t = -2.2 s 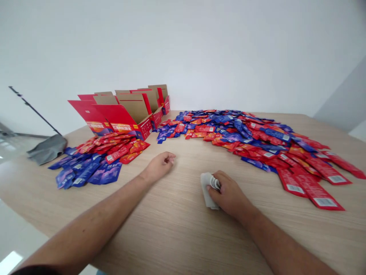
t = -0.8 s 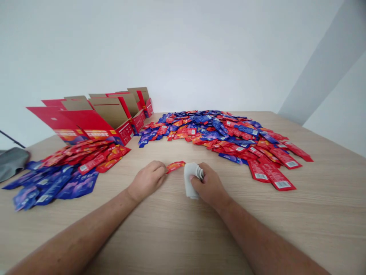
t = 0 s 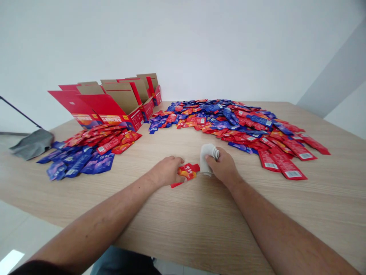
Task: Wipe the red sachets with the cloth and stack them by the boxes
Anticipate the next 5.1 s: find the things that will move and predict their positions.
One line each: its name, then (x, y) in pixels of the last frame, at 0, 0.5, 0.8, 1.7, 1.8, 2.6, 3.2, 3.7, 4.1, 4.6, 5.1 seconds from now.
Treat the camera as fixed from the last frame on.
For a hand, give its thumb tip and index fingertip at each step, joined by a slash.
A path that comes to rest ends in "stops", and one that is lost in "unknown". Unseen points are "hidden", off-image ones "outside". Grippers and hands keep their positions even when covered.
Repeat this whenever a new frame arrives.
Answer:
white cloth: (207, 158) (209, 157) (209, 157) (184, 180) (192, 168) (183, 180) (182, 183) (209, 155) (197, 159) (187, 178) (200, 163)
red sachet: (186, 173) (185, 164) (189, 163) (185, 159) (185, 167) (186, 161) (189, 162) (188, 168) (193, 181) (190, 161) (193, 176)
left hand: (185, 180)/(184, 165) (188, 171)/(191, 163) (194, 167)/(195, 157) (179, 149)/(195, 159) (180, 150)/(196, 156) (179, 152)/(197, 156) (181, 152)/(200, 158) (192, 162)/(191, 159) (190, 159)/(200, 161) (185, 155)/(198, 162) (188, 157)/(200, 160)
right hand: (207, 156)/(209, 156) (208, 155)/(209, 154) (208, 154)/(210, 154) (188, 183)/(184, 179) (192, 173)/(189, 170) (189, 180)/(185, 177) (186, 185)/(182, 181) (208, 152)/(211, 151) (194, 162)/(194, 160) (191, 175)/(187, 171) (195, 166)/(196, 164)

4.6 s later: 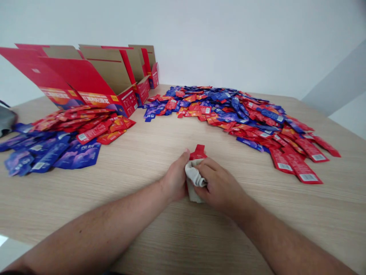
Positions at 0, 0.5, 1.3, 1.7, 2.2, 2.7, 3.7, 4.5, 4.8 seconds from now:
white cloth: (194, 179) (210, 162) (209, 165) (209, 166) (208, 164) (206, 164) (202, 171) (198, 167) (203, 160)
red sachet: (197, 158) (200, 176) (91, 112) hidden hidden hidden hidden hidden hidden
red sachet: hidden hidden hidden hidden hidden hidden (193, 171) (192, 177) (194, 179)
left hand: (190, 151)/(208, 160) (195, 152)/(209, 157) (93, 100)/(90, 95) unknown
right hand: (198, 176)/(194, 171) (204, 165)/(204, 162) (208, 160)/(211, 162) (207, 161)/(211, 165) (208, 160)/(209, 163) (208, 161)/(208, 162) (204, 174)/(200, 168) (199, 173)/(196, 168) (200, 169)/(197, 164)

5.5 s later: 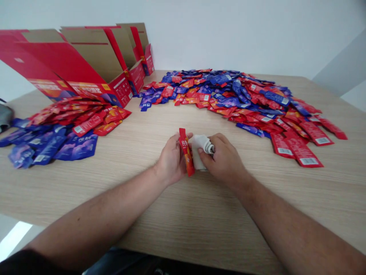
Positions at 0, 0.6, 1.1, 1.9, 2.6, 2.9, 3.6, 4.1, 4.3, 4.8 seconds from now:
white cloth: (201, 150) (193, 157) (192, 161) (213, 145) (207, 153) (203, 152) (200, 153) (200, 152) (201, 151) (216, 139)
red sachet: (186, 154) (187, 168) (186, 166) (143, 129) (71, 94) hidden hidden hidden hidden hidden
red sachet: hidden hidden hidden hidden hidden hidden hidden (203, 97) (197, 100) (192, 136)
left hand: (177, 132)/(193, 135) (191, 134)/(193, 144) (184, 139)/(198, 140) (153, 120)/(161, 113) (82, 93)/(78, 93) (123, 104)/(125, 100) (201, 104)/(202, 104) (198, 103)/(196, 104) (190, 104)/(189, 104) (181, 145)/(181, 144)
right hand: (201, 149)/(200, 146) (195, 159)/(193, 155) (192, 165)/(188, 160) (212, 142)/(216, 142) (204, 150)/(207, 150) (203, 149)/(205, 150) (202, 152)/(201, 150) (201, 151)/(201, 149) (202, 150)/(202, 149) (214, 135)/(209, 132)

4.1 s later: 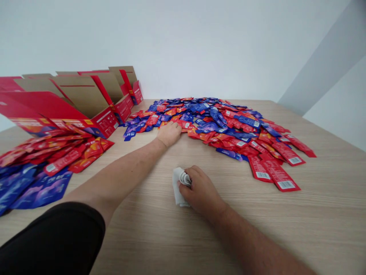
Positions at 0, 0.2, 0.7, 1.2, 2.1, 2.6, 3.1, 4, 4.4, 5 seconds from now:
white cloth: (181, 185) (181, 185) (193, 172) (187, 185) (172, 190) (179, 181) (179, 179) (179, 181) (173, 191) (181, 179)
red sachet: (184, 126) (178, 130) (171, 169) (168, 174) (169, 200) (171, 189) (172, 195) (171, 195) (168, 197) (172, 200)
left hand: (180, 132)/(179, 131) (171, 134)/(171, 133) (160, 179)/(161, 178) (168, 193)/(175, 182) (162, 171)/(178, 179) (165, 171)/(180, 172) (167, 172)/(182, 174) (167, 173)/(182, 175) (165, 173)/(182, 172) (169, 176)/(185, 181)
right hand: (182, 184)/(181, 181) (182, 183)/(182, 182) (188, 170)/(187, 164) (180, 184)/(181, 177) (174, 194)/(171, 189) (178, 185)/(175, 179) (177, 185)/(174, 178) (177, 187)/(175, 178) (174, 196)/(170, 189) (178, 181)/(178, 175)

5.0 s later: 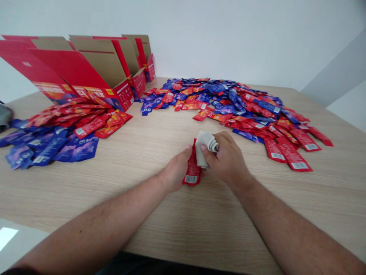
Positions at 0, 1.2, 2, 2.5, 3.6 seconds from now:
white cloth: (205, 147) (214, 147) (214, 151) (195, 160) (191, 163)
red sachet: (192, 166) (185, 164) (192, 164) (188, 157) (191, 144)
left hand: (190, 146)/(205, 151) (190, 137)/(189, 144) (198, 150)/(194, 143) (187, 143)/(202, 147) (183, 142)/(199, 143)
right hand: (202, 148)/(202, 144) (210, 143)/(212, 143) (207, 149)/(208, 144) (195, 159)/(195, 156) (190, 165)/(189, 160)

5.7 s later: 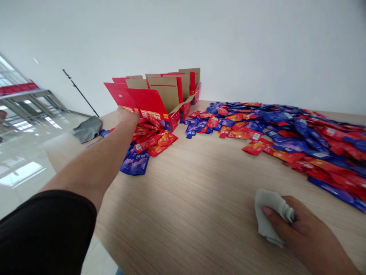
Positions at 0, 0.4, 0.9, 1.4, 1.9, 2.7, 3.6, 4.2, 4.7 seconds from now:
white cloth: (271, 215) (265, 211) (260, 210) (283, 211) (272, 202) (248, 218) (246, 221) (273, 198) (275, 218)
red sachet: (254, 148) (254, 148) (252, 150) (253, 197) (254, 211) (241, 202) (242, 193) (253, 217) (252, 213)
left hand: (143, 111)/(136, 108) (215, 145)/(213, 142) (259, 152)/(249, 142) (261, 197)/(266, 191) (243, 181)/(263, 188) (239, 178)/(264, 189) (235, 175)/(259, 185) (253, 183)/(265, 205) (261, 190)/(259, 193)
right hand: (263, 205)/(270, 212) (263, 206)/(265, 208) (260, 206)/(262, 207) (282, 208)/(283, 201) (269, 209)/(265, 197) (249, 224)/(245, 216) (247, 227)/(243, 219) (267, 194)/(268, 191) (277, 218)/(274, 210)

